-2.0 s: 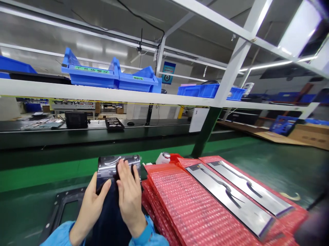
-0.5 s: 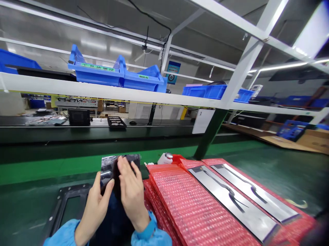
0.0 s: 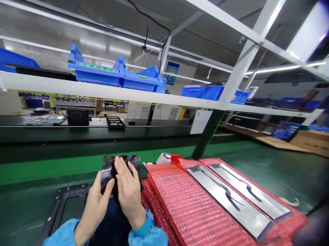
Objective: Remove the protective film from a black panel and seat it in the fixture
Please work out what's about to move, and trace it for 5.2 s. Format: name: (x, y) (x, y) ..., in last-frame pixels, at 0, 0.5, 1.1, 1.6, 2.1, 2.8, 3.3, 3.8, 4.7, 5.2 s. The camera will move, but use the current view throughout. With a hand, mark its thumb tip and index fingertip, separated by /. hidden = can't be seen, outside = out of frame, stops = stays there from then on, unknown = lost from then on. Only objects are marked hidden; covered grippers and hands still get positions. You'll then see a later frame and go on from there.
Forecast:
black display panel with silver back: (117, 199) (117, 200) (115, 197) (117, 200) (118, 201) (110, 191) (108, 191) (108, 190) (106, 191) (105, 192)
left hand: (112, 180)/(109, 168) (109, 180)/(105, 167) (109, 176)/(105, 164) (111, 178)/(108, 165) (109, 176)/(108, 163) (105, 172)/(96, 162) (89, 164)/(94, 164) (95, 166)/(93, 162) (85, 162)/(90, 164) (95, 163)/(93, 161)
right hand: (120, 177)/(115, 162) (114, 179)/(108, 164) (137, 161)/(142, 150) (146, 160)/(140, 165) (148, 160)/(140, 164) (125, 177)/(124, 173) (126, 177)/(126, 173) (124, 179)/(124, 177) (124, 181)/(123, 182) (120, 182)/(119, 182)

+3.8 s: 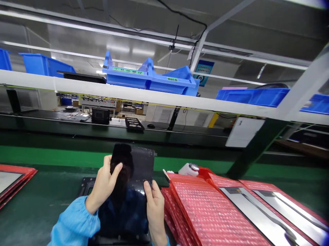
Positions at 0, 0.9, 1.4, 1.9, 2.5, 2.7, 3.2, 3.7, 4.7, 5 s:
black display panel with silver back: (129, 189) (127, 190) (126, 190) (125, 190) (111, 172) (112, 172) (115, 174) (114, 173) (112, 170) (118, 175)
left hand: (118, 163)/(117, 160) (109, 158)/(114, 161) (119, 161)/(116, 158) unknown
right hand: (145, 182)/(145, 180) (145, 184)/(144, 185) (141, 185)/(139, 184) (142, 182)/(139, 181) (133, 187)/(133, 184) (142, 185)/(136, 187) (142, 184)/(140, 189) (141, 184)/(141, 185) (141, 183)/(140, 185) (146, 184)/(146, 180)

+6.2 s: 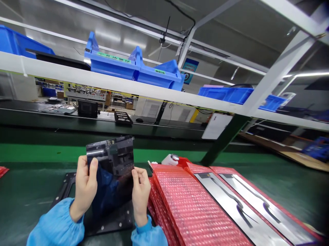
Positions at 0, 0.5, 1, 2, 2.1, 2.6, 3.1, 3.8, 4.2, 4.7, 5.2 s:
black display panel with silver back: (110, 176) (109, 175) (111, 177) (116, 185) (115, 186) (124, 178) (122, 179) (122, 180) (114, 181) stops
left hand: (95, 158)/(96, 159) (94, 159)/(95, 161) (96, 159)/(97, 161) (102, 161)/(104, 162) (102, 159)/(103, 160) (119, 170)/(110, 153) (104, 159)/(106, 164) (108, 161)/(105, 165) (108, 158)/(102, 160) (101, 154)/(99, 164) (97, 155)/(95, 166)
right hand: (135, 170)/(134, 170) (130, 172)/(133, 168) (129, 171)/(132, 168) (135, 169)/(135, 170) (137, 169)/(135, 171) (139, 171)/(140, 166) (137, 173)/(138, 169) (137, 173)/(138, 169) (130, 176)/(131, 171) stops

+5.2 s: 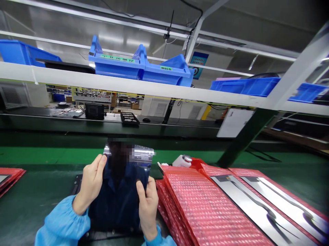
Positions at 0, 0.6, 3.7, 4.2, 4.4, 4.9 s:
black display panel with silver back: (121, 184) (123, 185) (125, 183) (126, 184) (127, 184) (112, 192)
right hand: (139, 181)/(139, 176) (139, 180)/(141, 175) (140, 180)/(142, 177) (139, 181)/(143, 174) (138, 182)/(142, 175) (129, 184)/(132, 177)

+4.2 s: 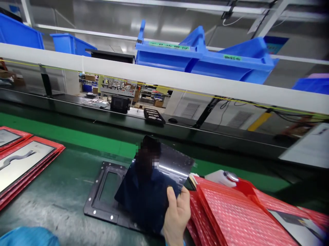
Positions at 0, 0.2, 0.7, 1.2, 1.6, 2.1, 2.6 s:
black display panel with silver back: (153, 184) (154, 185) (140, 189) (140, 192) (139, 191) (155, 179) (127, 206)
right hand: (170, 187)/(174, 180) (169, 187)/(172, 181) (160, 187)/(160, 180) (157, 185)/(158, 177) (157, 185)/(157, 177) (169, 191)/(170, 185) (155, 202)/(147, 204)

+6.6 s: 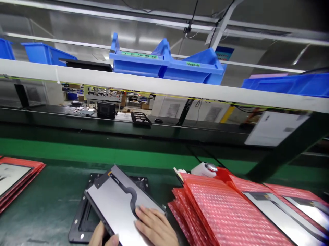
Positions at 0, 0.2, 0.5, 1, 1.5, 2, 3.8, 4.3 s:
black display panel with silver back: (125, 209) (124, 209) (120, 213) (119, 211) (129, 198) (154, 161) hidden (167, 147)
right hand: (146, 238)/(135, 224) (147, 232)/(135, 223) (142, 230)/(135, 224) (140, 230)/(135, 223) (149, 215)/(146, 206) (161, 179)/(163, 174) unknown

